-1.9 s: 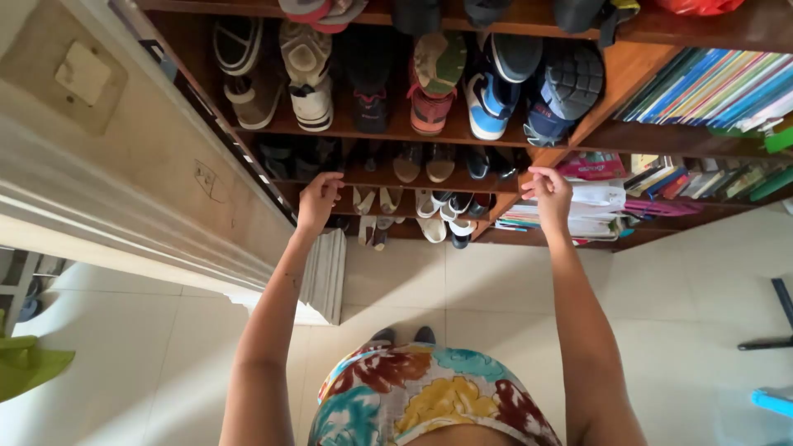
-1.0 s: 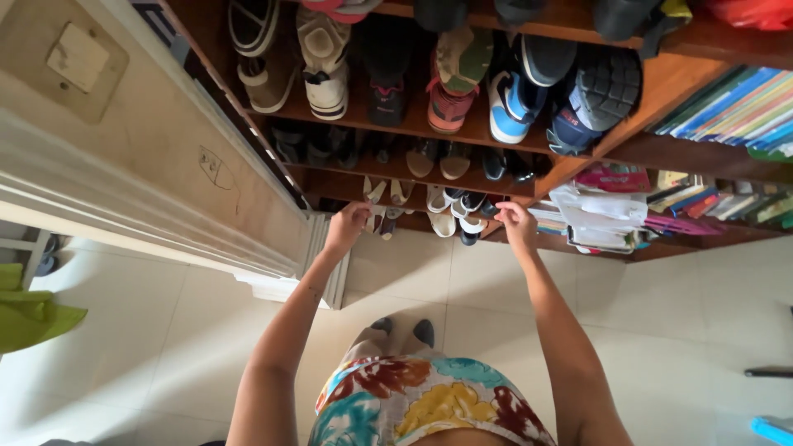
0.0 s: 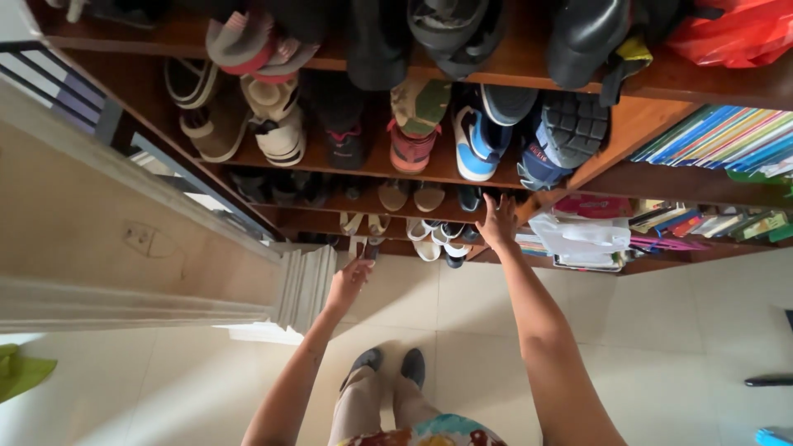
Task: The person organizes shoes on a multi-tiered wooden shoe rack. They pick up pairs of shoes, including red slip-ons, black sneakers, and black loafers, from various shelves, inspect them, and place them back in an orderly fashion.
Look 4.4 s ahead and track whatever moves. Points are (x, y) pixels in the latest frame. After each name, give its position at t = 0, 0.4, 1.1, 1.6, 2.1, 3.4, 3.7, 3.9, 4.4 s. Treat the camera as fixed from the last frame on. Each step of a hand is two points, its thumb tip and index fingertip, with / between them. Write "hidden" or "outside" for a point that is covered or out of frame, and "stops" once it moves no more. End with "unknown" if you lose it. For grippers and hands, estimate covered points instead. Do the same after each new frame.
pair of black high-heeled shoes: (477, 198) (482, 200) (483, 204) (482, 206) (487, 219) (602, 146) (551, 4) outside outside
left hand: (363, 271)/(373, 261) (370, 280)/(378, 269) (376, 287)/(381, 277) (373, 287)/(378, 277) (373, 283)/(381, 273) (452, 208)/(429, 111) outside outside outside
right hand: (475, 222)/(486, 193) (472, 217)/(480, 195) (476, 230)/(484, 207) (477, 233)/(483, 217) (482, 239)/(496, 224) (751, 121)/(752, 129) unknown

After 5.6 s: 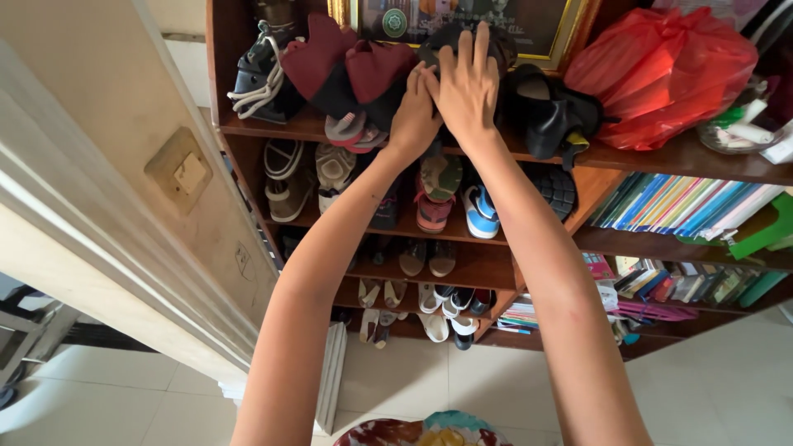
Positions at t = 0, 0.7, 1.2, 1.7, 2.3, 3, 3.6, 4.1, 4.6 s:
pair of black high-heeled shoes: (471, 52) (502, 72) stops
red platform shoe without laces: (317, 62) (317, 62) (317, 62) (314, 58) (309, 48) (310, 49) (265, 38) (262, 77) (381, 197)
red platform shoe with laces: (378, 74) (378, 74) (378, 74) (369, 67) (367, 61) (370, 62) (352, 46) (461, 106) (568, 234)
left hand: (450, 104)/(435, 65) (423, 140)/(413, 105) (359, 117)/(335, 91) (330, 83)/(292, 82) (332, 68)/(299, 75) (331, 71)/(301, 74) (301, 76)/(254, 61) (290, 156)/(199, 101) (369, 262)/(333, 200)
right hand: (425, 63)/(449, 56) (435, 124)/(433, 115) (393, 137)/(390, 113) (353, 112)/(374, 48) (351, 92)/(380, 37) (351, 92)/(376, 45) (346, 91)/(364, 30) (454, 166)/(507, 118) (566, 292)/(615, 262)

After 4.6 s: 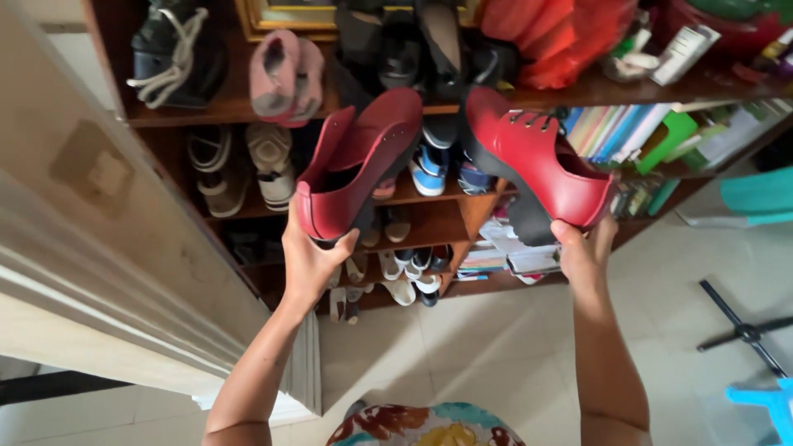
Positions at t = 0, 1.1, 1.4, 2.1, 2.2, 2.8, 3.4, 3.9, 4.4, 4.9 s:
red platform shoe without laces: (357, 164) (440, 242) (433, 247) (409, 250) (404, 248) (398, 252) (399, 253) (400, 257) (419, 249) (446, 239)
red platform shoe with laces: (538, 164) (521, 246) (512, 248) (472, 223) (469, 220) (459, 211) (458, 211) (459, 214) (460, 204) (460, 204)
left hand: (358, 232)/(306, 178) (436, 274)/(407, 237) (428, 276)/(402, 244) (411, 274)/(384, 250) (406, 275)/(379, 252) (398, 278)/(374, 259) (398, 280)/(375, 262) (400, 284)/(378, 266) (417, 272)/(392, 254) (447, 247)/(421, 229)
right hand: (546, 217)/(584, 179) (521, 274)/(544, 250) (513, 270)/(534, 252) (467, 238)/(484, 226) (464, 233)/(479, 222) (451, 219)/(467, 205) (449, 222)/(467, 206) (449, 224)/(473, 210) (442, 271)/(442, 232) (465, 272)/(474, 231)

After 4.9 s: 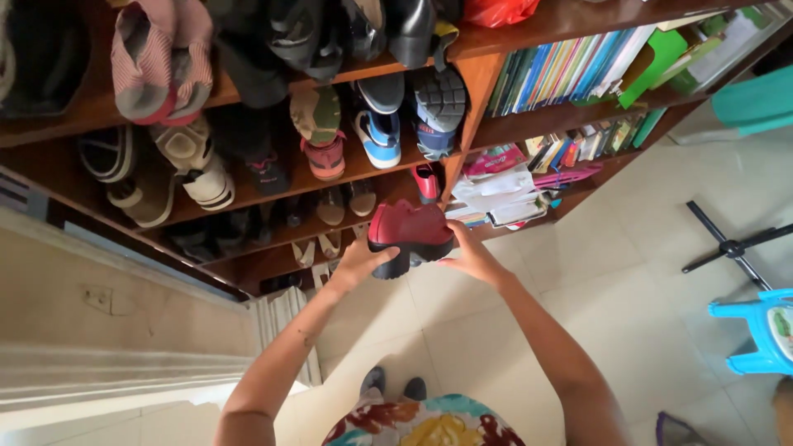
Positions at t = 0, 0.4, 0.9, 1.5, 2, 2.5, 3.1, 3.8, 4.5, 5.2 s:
red platform shoe without laces: (409, 235) (413, 261) (419, 279) (404, 257) (398, 202) (420, 179) hidden hidden hidden (434, 175)
left hand: (409, 247)/(383, 224) (409, 272)/(398, 241) (388, 269)/(387, 237) (368, 254)/(362, 246) (375, 268)/(375, 258) (379, 270)/(379, 262) (377, 272)/(375, 267) (376, 270)/(374, 265) (377, 274)/(376, 269) (380, 275)/(379, 270)
right hand: (437, 263)/(442, 218) (443, 284)/(442, 248) (449, 317)/(435, 276) (429, 271)/(424, 250) (404, 225)/(418, 204) (409, 192)/(425, 170) (431, 174)/(437, 182) (430, 157)/(431, 173) (423, 180)/(437, 182) (430, 187)/(451, 165)

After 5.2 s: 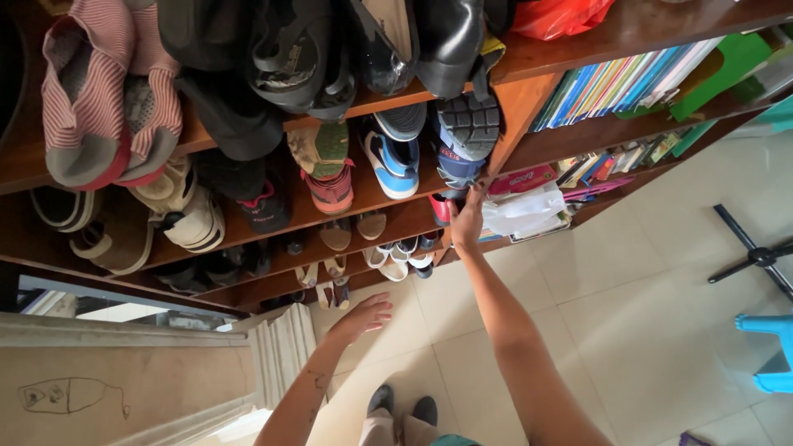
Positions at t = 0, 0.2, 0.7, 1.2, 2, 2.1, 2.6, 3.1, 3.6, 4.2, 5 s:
left hand: (390, 301)/(389, 292) (389, 303)/(388, 293) (386, 303)/(384, 295) (388, 304)/(387, 295) (391, 300)/(390, 293) (389, 300)/(389, 292) (388, 289)/(386, 282) (389, 270)/(386, 260) (393, 245)/(387, 226) (384, 245)/(369, 219) (352, 288)/(331, 260)
right hand: (448, 202)/(474, 180) (441, 198)/(465, 180) (444, 200)/(466, 180) (442, 195)/(467, 182) (442, 195)/(466, 181) (442, 197)/(466, 182) (448, 201)/(470, 181) (454, 220)/(473, 190) (457, 229)/(470, 200) (462, 240)/(475, 211) (452, 265)/(461, 237)

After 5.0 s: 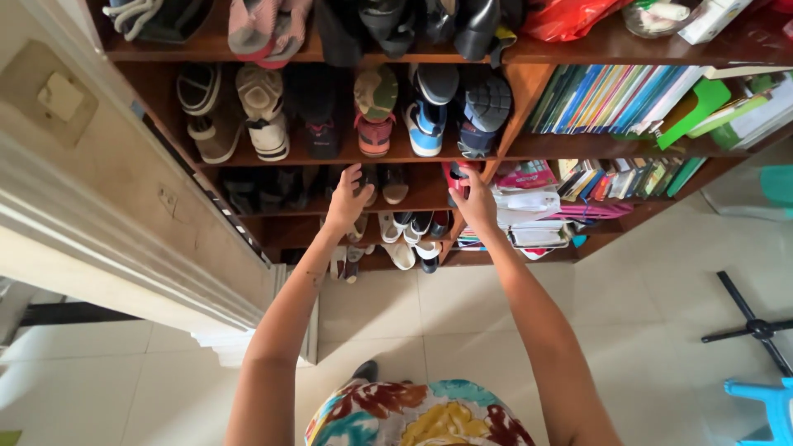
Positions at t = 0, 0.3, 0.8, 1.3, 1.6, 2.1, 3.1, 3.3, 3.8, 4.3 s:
black loafer with red insole: (297, 187) (297, 187) (297, 187) (297, 187) (297, 187) (297, 187) (310, 178) (314, 188) (327, 213) (358, 218)
left hand: (371, 184)/(358, 165) (353, 195)/(339, 177) (322, 220)/(309, 207) (284, 217)/(273, 209) (267, 191)/(261, 196) (274, 189)/(274, 196) (284, 197)/(282, 199) (287, 194)/(283, 201) (330, 219)/(320, 224) (363, 249)/(354, 236)
right hand: (450, 189)/(459, 167) (448, 192)/(457, 172) (420, 208)/(428, 189) (348, 198)/(359, 188) (322, 171)/(333, 176) (307, 163)/(324, 175) (315, 171)/(317, 181) (319, 186)/(320, 195) (337, 236)/(346, 240) (361, 252)/(371, 253)

